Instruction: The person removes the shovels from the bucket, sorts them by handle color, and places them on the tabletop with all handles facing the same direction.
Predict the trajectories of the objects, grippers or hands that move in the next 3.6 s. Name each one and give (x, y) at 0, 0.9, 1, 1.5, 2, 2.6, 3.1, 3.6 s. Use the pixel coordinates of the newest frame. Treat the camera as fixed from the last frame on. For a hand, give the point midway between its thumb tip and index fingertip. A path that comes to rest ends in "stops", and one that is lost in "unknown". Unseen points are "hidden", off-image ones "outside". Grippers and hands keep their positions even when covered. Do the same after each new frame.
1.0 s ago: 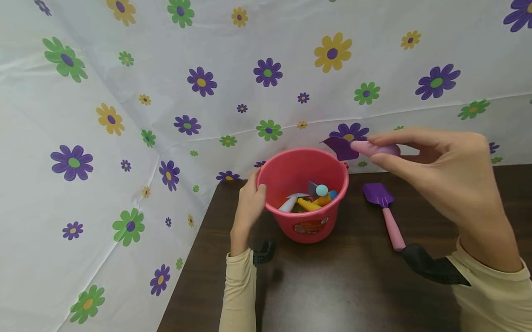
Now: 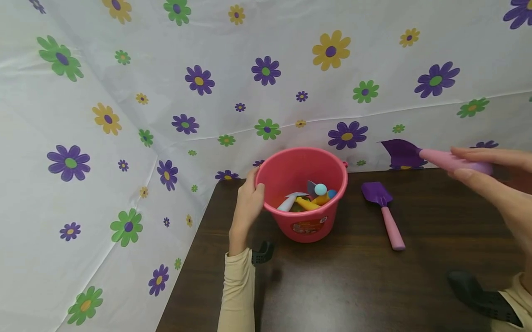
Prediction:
large purple shovel with pink handle: (413, 159) (439, 169) (439, 169) (432, 177) (412, 186) (418, 186) (419, 186) (420, 182)

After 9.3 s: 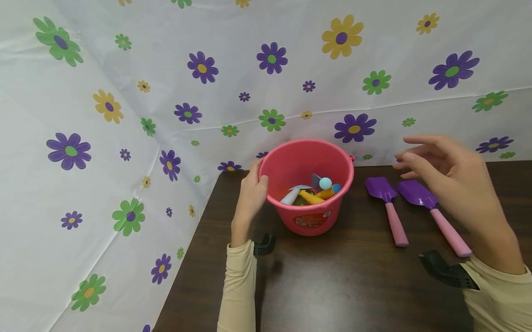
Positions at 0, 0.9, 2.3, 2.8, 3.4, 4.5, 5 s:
right hand: (406, 150) (334, 177) (302, 200) (301, 202) (298, 204) (298, 187) (309, 181)

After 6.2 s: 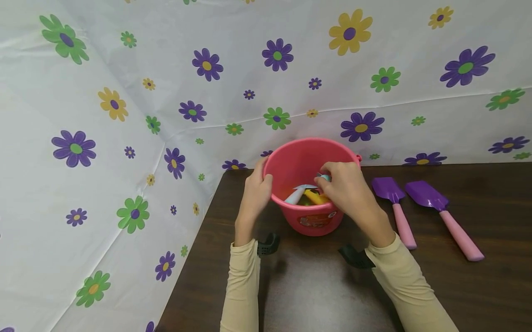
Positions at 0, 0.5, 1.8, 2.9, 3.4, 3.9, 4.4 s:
light blue trowel: (324, 178) (326, 177) (324, 176) (319, 168) (333, 163) (357, 153) (376, 148)
right hand: (319, 179) (322, 175) (323, 174) (339, 161) (361, 155) (399, 148) (432, 141)

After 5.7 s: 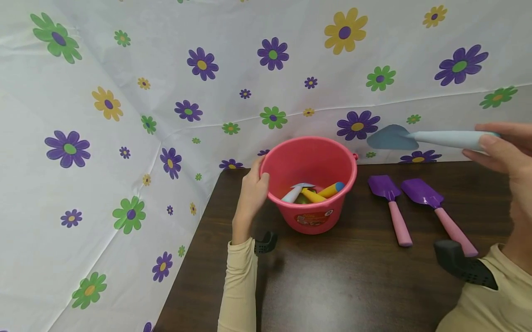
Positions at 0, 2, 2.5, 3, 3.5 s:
light blue trowel: (428, 137) hidden (486, 167) stops

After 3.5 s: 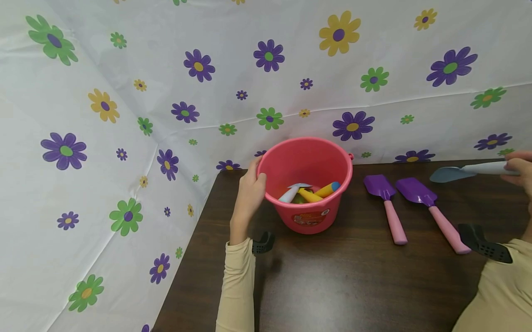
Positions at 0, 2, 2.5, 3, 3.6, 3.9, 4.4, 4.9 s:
light blue trowel: (476, 169) hidden (464, 208) stops

